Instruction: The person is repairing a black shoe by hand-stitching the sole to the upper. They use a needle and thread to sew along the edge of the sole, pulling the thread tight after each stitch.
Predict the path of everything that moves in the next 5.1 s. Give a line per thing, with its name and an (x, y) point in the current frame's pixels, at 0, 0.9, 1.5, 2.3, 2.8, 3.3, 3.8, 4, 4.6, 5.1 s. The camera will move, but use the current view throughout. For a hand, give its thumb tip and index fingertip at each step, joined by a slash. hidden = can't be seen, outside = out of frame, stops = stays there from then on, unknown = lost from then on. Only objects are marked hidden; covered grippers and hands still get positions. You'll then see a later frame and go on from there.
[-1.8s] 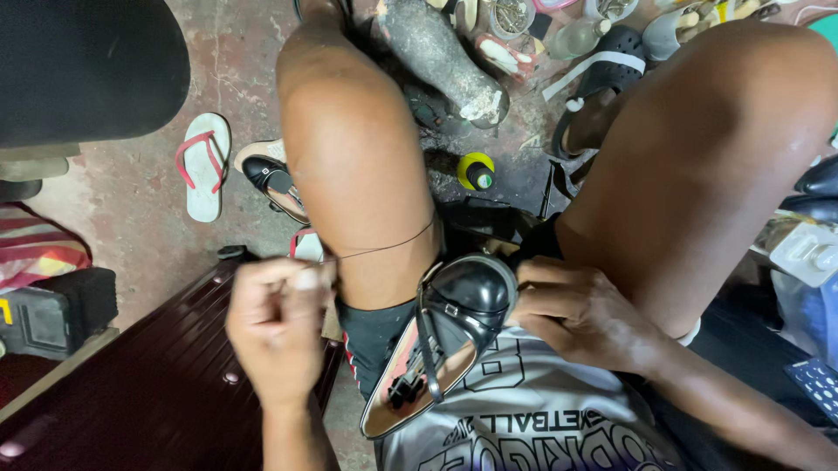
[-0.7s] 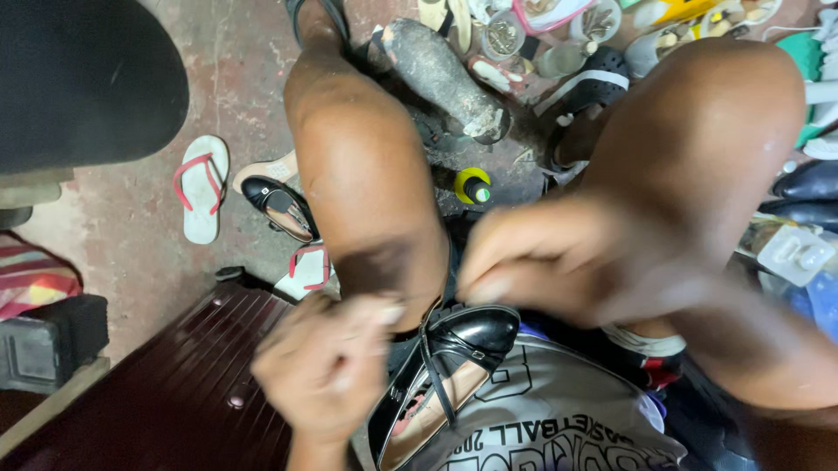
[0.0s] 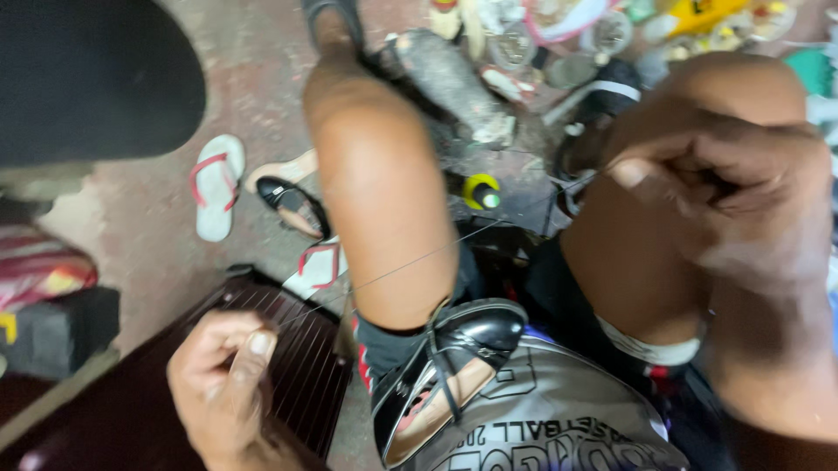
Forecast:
black strap shoe: (449, 369) (480, 347) (491, 345) (538, 297) (549, 280) (547, 273) (549, 272) (553, 267) (543, 265) (557, 265)
black thread: (412, 262) hidden hidden hidden hidden hidden hidden hidden hidden (616, 247)
left hand: (261, 336)/(260, 332) (453, 387)/(455, 370) (456, 367)/(467, 352) (522, 299)/(534, 297) (533, 289)/(547, 285) (529, 286)/(542, 276) (527, 283)/(536, 271) (526, 277)/(536, 267) (532, 275)/(540, 267) (535, 277)/(536, 266)
right hand: (628, 165)/(637, 149) (517, 358)/(493, 311) (551, 365)/(531, 350) (599, 304)/(584, 286) (604, 290)/(588, 275) (601, 286)/(585, 271) (615, 273)/(600, 266) (618, 277)/(607, 262) (583, 273)/(624, 264) (665, 237)/(727, 228)

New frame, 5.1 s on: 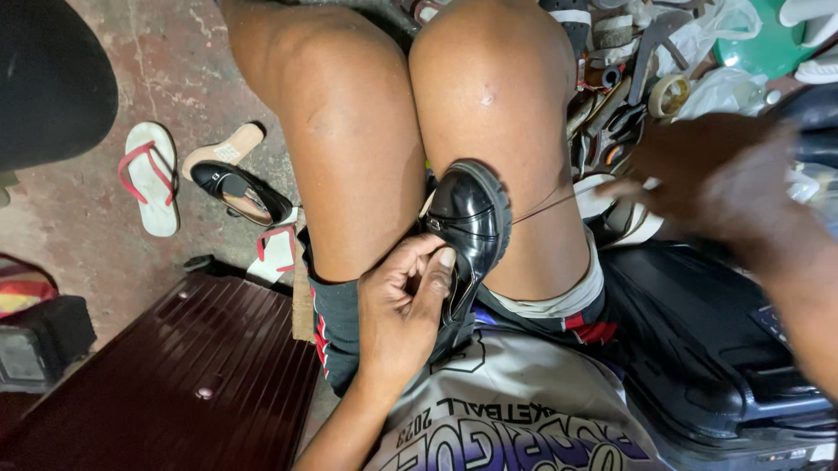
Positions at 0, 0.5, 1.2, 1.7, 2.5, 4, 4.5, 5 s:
black strap shoe: (467, 242) (462, 235) (425, 288) (380, 293) (196, 295) (360, 272) (382, 255) (385, 256)
wooden-handled stitching awl: hidden hidden (537, 250) hidden hidden (418, 265) (472, 272) (508, 178)
black thread: (547, 207) (539, 205) (529, 213) (411, 232) (220, 261) (392, 257) hidden hidden
left hand: (449, 256)/(452, 243) (483, 291)/(455, 246) (415, 322)/(415, 263) (347, 333)/(357, 252) (140, 358)/(145, 240) (375, 277)/(368, 267) (394, 277)/(384, 275) (382, 286)/(372, 280)
right hand: (596, 192)/(662, 174) (666, 180)/(671, 186) (512, 288)/(507, 218) (553, 377)/(576, 371) (586, 317)/(578, 308) (439, 284)/(433, 310) (456, 252)/(442, 292) (482, 195)/(464, 172)

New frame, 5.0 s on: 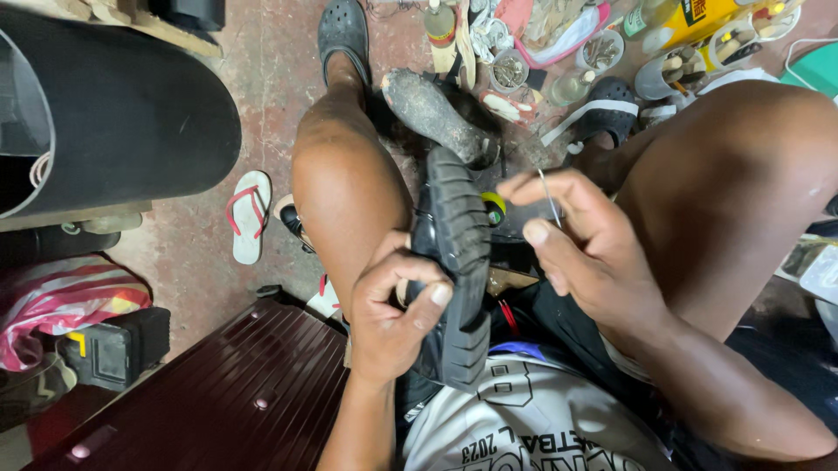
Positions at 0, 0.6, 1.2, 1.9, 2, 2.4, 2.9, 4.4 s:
black strap shoe: (453, 266) (466, 288) (483, 320) (568, 381) (568, 379) (495, 343) (449, 334) (401, 328)
wooden-handled stitching awl: (554, 212) (527, 197) (529, 205) (575, 249) (572, 253) (524, 214) hidden hidden
black thread: hidden hidden hidden hidden hidden hidden (456, 305) (408, 334)
left hand: (448, 288)/(441, 284) (431, 376)/(429, 363) (435, 329)/(450, 317) (416, 346)/(432, 344) (437, 342)/(442, 331) (496, 398)/(496, 324) (422, 391)/(450, 294) (363, 386)/(397, 302)
right hand: (533, 223)/(519, 207) (512, 222)/(495, 208) (532, 238)/(511, 232) (605, 299)/(555, 292) (602, 304)/(553, 296) (530, 245)/(512, 243) (512, 319)/(501, 309) (491, 359)/(470, 333)

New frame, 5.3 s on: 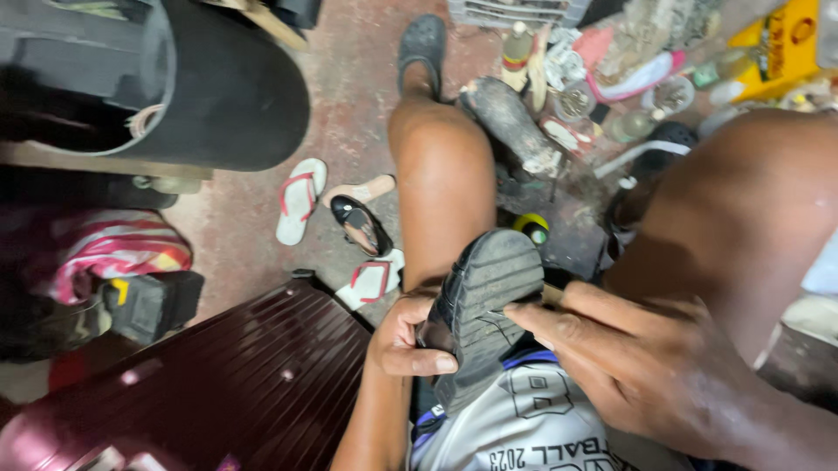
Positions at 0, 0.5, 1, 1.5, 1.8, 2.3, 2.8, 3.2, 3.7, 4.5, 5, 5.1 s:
black strap shoe: (481, 314) (532, 321) (554, 299) (550, 283) (544, 280) (557, 276) (622, 280) (601, 271) (594, 268) (586, 265) (582, 263) (577, 264)
wooden-handled stitching awl: (508, 313) (561, 308) (602, 283) (597, 269) (605, 262) (627, 264) hidden hidden hidden hidden hidden hidden
left hand: (442, 368)/(477, 326) (506, 365)/(530, 320) (560, 336)/(553, 292) (561, 321)/(557, 285) (553, 314)/(550, 279) (539, 291)/(537, 260) (564, 280)/(565, 253) (529, 279)/(543, 285) (572, 272)/(584, 270) (576, 275)/(583, 263) (575, 268)/(583, 257) (570, 267)/(582, 256)
right hand: (563, 354)/(521, 310) (617, 335)/(577, 302) (631, 303)/(604, 274) (609, 277)/(593, 267) (584, 264)/(577, 260) (606, 276)/(595, 265) (688, 301)/(686, 284) (663, 283)/(648, 273) (654, 275)/(639, 258) (644, 269)/(632, 257) (624, 266)/(651, 252) (616, 273)/(664, 260)

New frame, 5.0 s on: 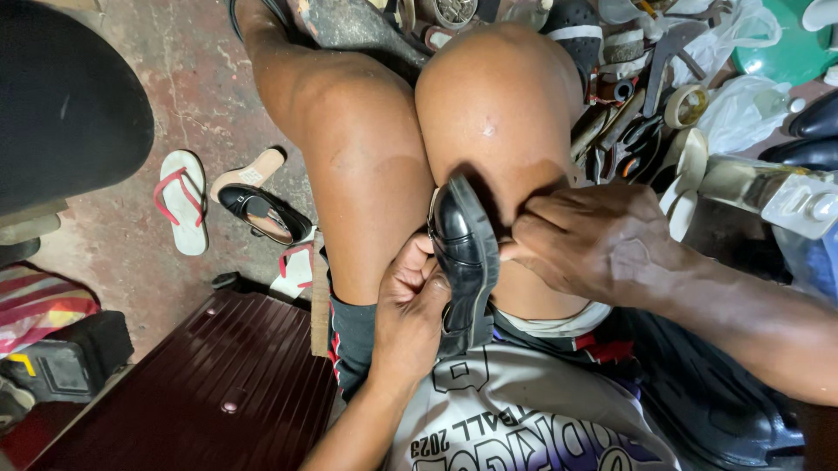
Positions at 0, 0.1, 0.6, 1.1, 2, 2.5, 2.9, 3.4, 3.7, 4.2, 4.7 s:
black strap shoe: (463, 258) (461, 256) (466, 238) (467, 244) (491, 296) (417, 306) (422, 304) (460, 327) (453, 289) (453, 269) (441, 281)
wooden-handled stitching awl: hidden hidden hidden hidden hidden (443, 288) (471, 288) (511, 286) (602, 138) (576, 185) (548, 234)
black thread: hidden hidden hidden (536, 194) (445, 246) (380, 284) (399, 286) (438, 281) (523, 191) (512, 173) (492, 232)
left hand: (457, 265)/(462, 251) (452, 264)/(462, 250) (507, 274)/(451, 246) (490, 283)/(423, 234) (475, 289)/(476, 263) (294, 292)/(299, 262) (341, 294)/(357, 267) (481, 322)/(456, 225) (484, 323)/(436, 221) (489, 292)/(415, 174) (376, 279)/(358, 240)
right hand: (506, 254)/(531, 232) (503, 257)/(550, 229) (515, 241)/(570, 219) (579, 194)/(653, 191) (536, 263)/(530, 243) (427, 300)/(411, 274) (447, 304)/(452, 295) (476, 312)/(477, 290) (612, 139)/(620, 118) (602, 200)/(588, 157) (532, 272)/(514, 196)

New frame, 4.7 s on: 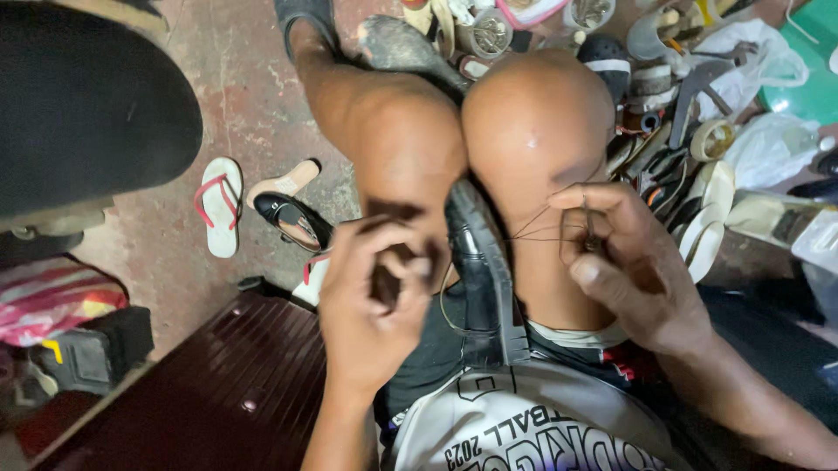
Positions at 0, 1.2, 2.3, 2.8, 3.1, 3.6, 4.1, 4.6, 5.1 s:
black strap shoe: (482, 275) (464, 267) (483, 257) (480, 264) (486, 261) (484, 259) (484, 259) (475, 254) (422, 304)
wooden-handled stitching awl: (589, 233) (520, 237) (498, 224) (600, 209) (643, 160) (555, 183) (556, 163) (548, 199) hidden
black thread: (534, 229) (372, 276) (597, 160) (536, 228) (593, 199) (595, 114) (588, 104) (590, 136) (528, 245)
left hand: (420, 270)/(407, 231) (286, 268)/(270, 309) (433, 259)/(427, 288) (449, 265)/(441, 264) (462, 245)/(424, 266) (459, 260)/(422, 276) (439, 255)/(414, 283) (515, 290)/(477, 252) (412, 359)/(412, 262)
right hand: (573, 268)/(555, 198) (474, 275)/(490, 206) (489, 272)/(516, 223) (557, 227)/(569, 227) (619, 167)/(620, 190) (518, 199)/(535, 204) (514, 174)/(530, 194) (521, 199)/(525, 219) (637, 219)/(618, 230)

